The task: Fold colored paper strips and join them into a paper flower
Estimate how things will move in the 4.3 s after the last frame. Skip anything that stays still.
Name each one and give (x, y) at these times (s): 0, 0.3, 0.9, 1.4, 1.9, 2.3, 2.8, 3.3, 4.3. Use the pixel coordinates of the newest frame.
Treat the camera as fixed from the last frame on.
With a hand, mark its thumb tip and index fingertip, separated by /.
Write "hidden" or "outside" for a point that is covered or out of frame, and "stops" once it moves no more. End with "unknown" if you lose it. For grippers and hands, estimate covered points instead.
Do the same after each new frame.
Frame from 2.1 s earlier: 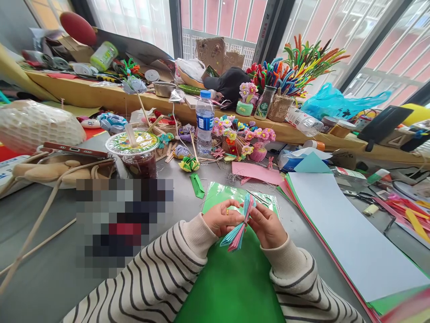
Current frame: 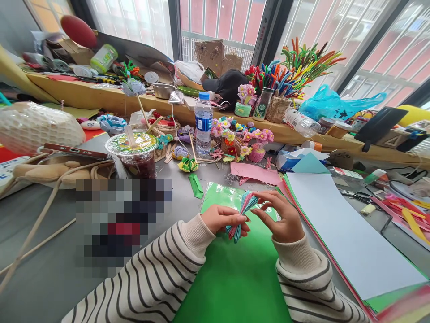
bundle of folded pink and blue paper strips: (241, 214) (238, 208) (232, 204) (238, 215) (235, 204) (238, 205) (245, 194) stops
left hand: (247, 219)/(248, 221) (244, 210)/(244, 212) (242, 205)/(233, 211) (246, 219)/(239, 223) (239, 200)/(240, 209) (240, 200)/(239, 211) (234, 204)/(227, 197) (230, 197)/(225, 194) (230, 199)/(230, 193)
right hand: (255, 210)/(253, 194) (256, 205)/(258, 189) (236, 222)/(240, 227) (250, 210)/(251, 190) (253, 208)/(250, 191) (250, 209)/(251, 205) (258, 202)/(263, 203) (254, 203)/(259, 205) (252, 205)/(256, 206)

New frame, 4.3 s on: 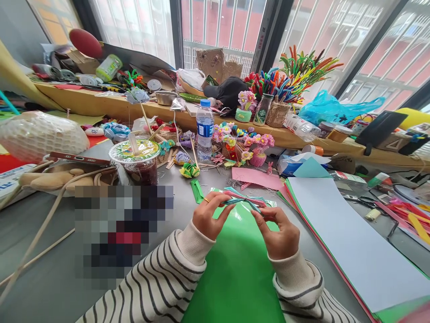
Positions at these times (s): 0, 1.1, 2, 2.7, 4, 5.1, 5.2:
bundle of folded pink and blue paper strips: (245, 199) (234, 208) (233, 211) (236, 213) (236, 221) (235, 219) (235, 218)
left hand: (232, 206)/(232, 200) (243, 212)/(240, 210) (242, 211)/(239, 214) (245, 216)/(248, 213) (244, 214)/(250, 220) (241, 210)/(242, 219) (241, 209)/(240, 217)
right hand: (254, 212)/(259, 213) (244, 222)/(241, 218) (247, 223)/(241, 216) (247, 223)/(241, 221) (241, 238)/(250, 198) (247, 229)/(248, 210) (247, 228)/(251, 203)

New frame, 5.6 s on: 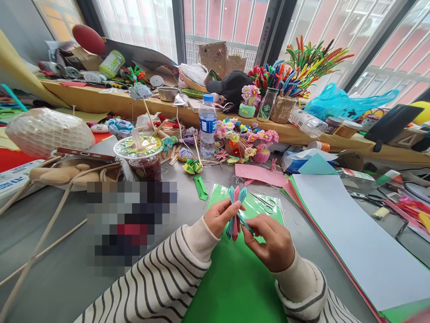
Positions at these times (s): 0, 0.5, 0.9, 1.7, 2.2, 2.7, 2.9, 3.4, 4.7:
bundle of folded pink and blue paper strips: (237, 212) (238, 210) (240, 212) (245, 216) (248, 213) (253, 212) (252, 212) (250, 211) (253, 211)
left hand: (241, 203)/(243, 211) (242, 202)/(246, 210) (245, 210)/(246, 215) (243, 211)/(250, 224) (252, 216)/(251, 229) (254, 219)/(254, 233) (253, 220)/(255, 234) (250, 219)/(253, 232) (257, 224)/(248, 234)
right hand: (247, 226)/(245, 228) (247, 224)/(245, 227) (248, 224)/(246, 228) (251, 216)/(247, 209) (249, 215)/(246, 219) (254, 210)/(247, 213) (255, 210)/(247, 212) (252, 215)/(250, 223) (253, 211)/(244, 212)

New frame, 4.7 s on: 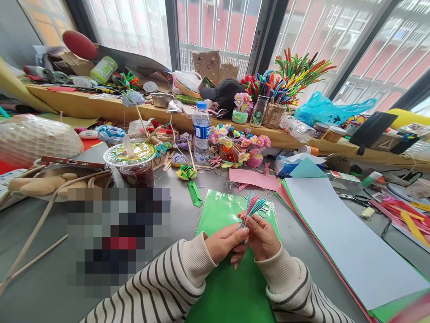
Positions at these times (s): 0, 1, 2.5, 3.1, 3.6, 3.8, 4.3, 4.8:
bundle of folded pink and blue paper strips: (247, 216) (237, 207) (243, 210) (244, 212) (241, 214) (240, 215) (239, 216) (236, 221)
left hand: (250, 230)/(242, 240) (237, 211)/(233, 212) (245, 227)/(237, 209) (246, 230)/(240, 210) (243, 221)/(243, 215) (244, 218)/(240, 218) (245, 220)/(240, 218) (242, 216)/(238, 216)
right hand: (246, 216)/(237, 218) (253, 213)/(252, 209) (243, 218)/(246, 209) (240, 223)/(243, 210) (244, 226)/(245, 213) (240, 229)/(241, 215) (240, 228)/(241, 214) (240, 230)/(239, 218)

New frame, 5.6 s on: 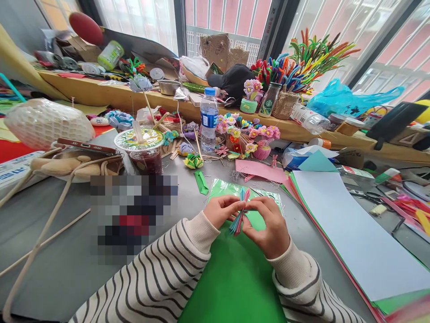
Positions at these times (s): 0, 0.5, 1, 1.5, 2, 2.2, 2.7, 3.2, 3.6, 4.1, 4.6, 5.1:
bundle of folded pink and blue paper strips: (242, 210) (252, 204) (250, 204) (250, 203) (249, 205) (249, 205) (248, 206) (247, 206) (248, 205) (248, 204) (250, 200) (250, 201)
left hand: (248, 204)/(244, 204) (253, 214)/(249, 214) (251, 214)/(248, 215) (253, 215)/(247, 201) (252, 219)/(245, 205) (252, 219)/(245, 205) (251, 219)/(244, 205) (250, 218)/(243, 206) (250, 216)/(243, 206) (247, 208)/(245, 203) (244, 209)/(247, 197) (243, 218)/(249, 198)
right hand: (247, 216)/(245, 209) (256, 209)/(256, 204) (255, 209)/(254, 205) (256, 210)/(255, 204) (254, 213)/(253, 207) (253, 213)/(252, 208) (253, 213)/(251, 210) (252, 214)/(250, 210) (253, 213)/(251, 209) (256, 211)/(252, 207) (260, 205)/(266, 199) (262, 209)/(266, 190)

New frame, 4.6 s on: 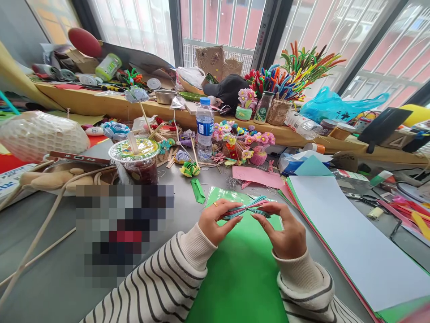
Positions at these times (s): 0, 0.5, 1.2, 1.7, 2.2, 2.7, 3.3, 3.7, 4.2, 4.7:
bundle of folded pink and blue paper strips: (247, 208) (247, 210) (244, 212) (241, 211) (240, 218) (239, 222) (239, 220) (239, 221) (241, 226) (243, 209)
left hand: (241, 219)/(244, 206) (240, 228)/(245, 207) (238, 222)/(241, 206) (236, 212)/(235, 200) (240, 224)/(242, 217) (242, 232)/(242, 225) (244, 228)/(242, 221) (242, 229)/(238, 224) (243, 223)/(241, 231) (241, 212)/(241, 206)
right hand: (257, 213)/(262, 207) (259, 217)/(262, 198) (257, 219)/(258, 206) (251, 220)/(253, 208) (249, 225)/(247, 216) (245, 225)/(246, 219) (247, 224)/(246, 218) (247, 224)/(247, 218) (248, 231)/(246, 227) (256, 219)/(255, 214)

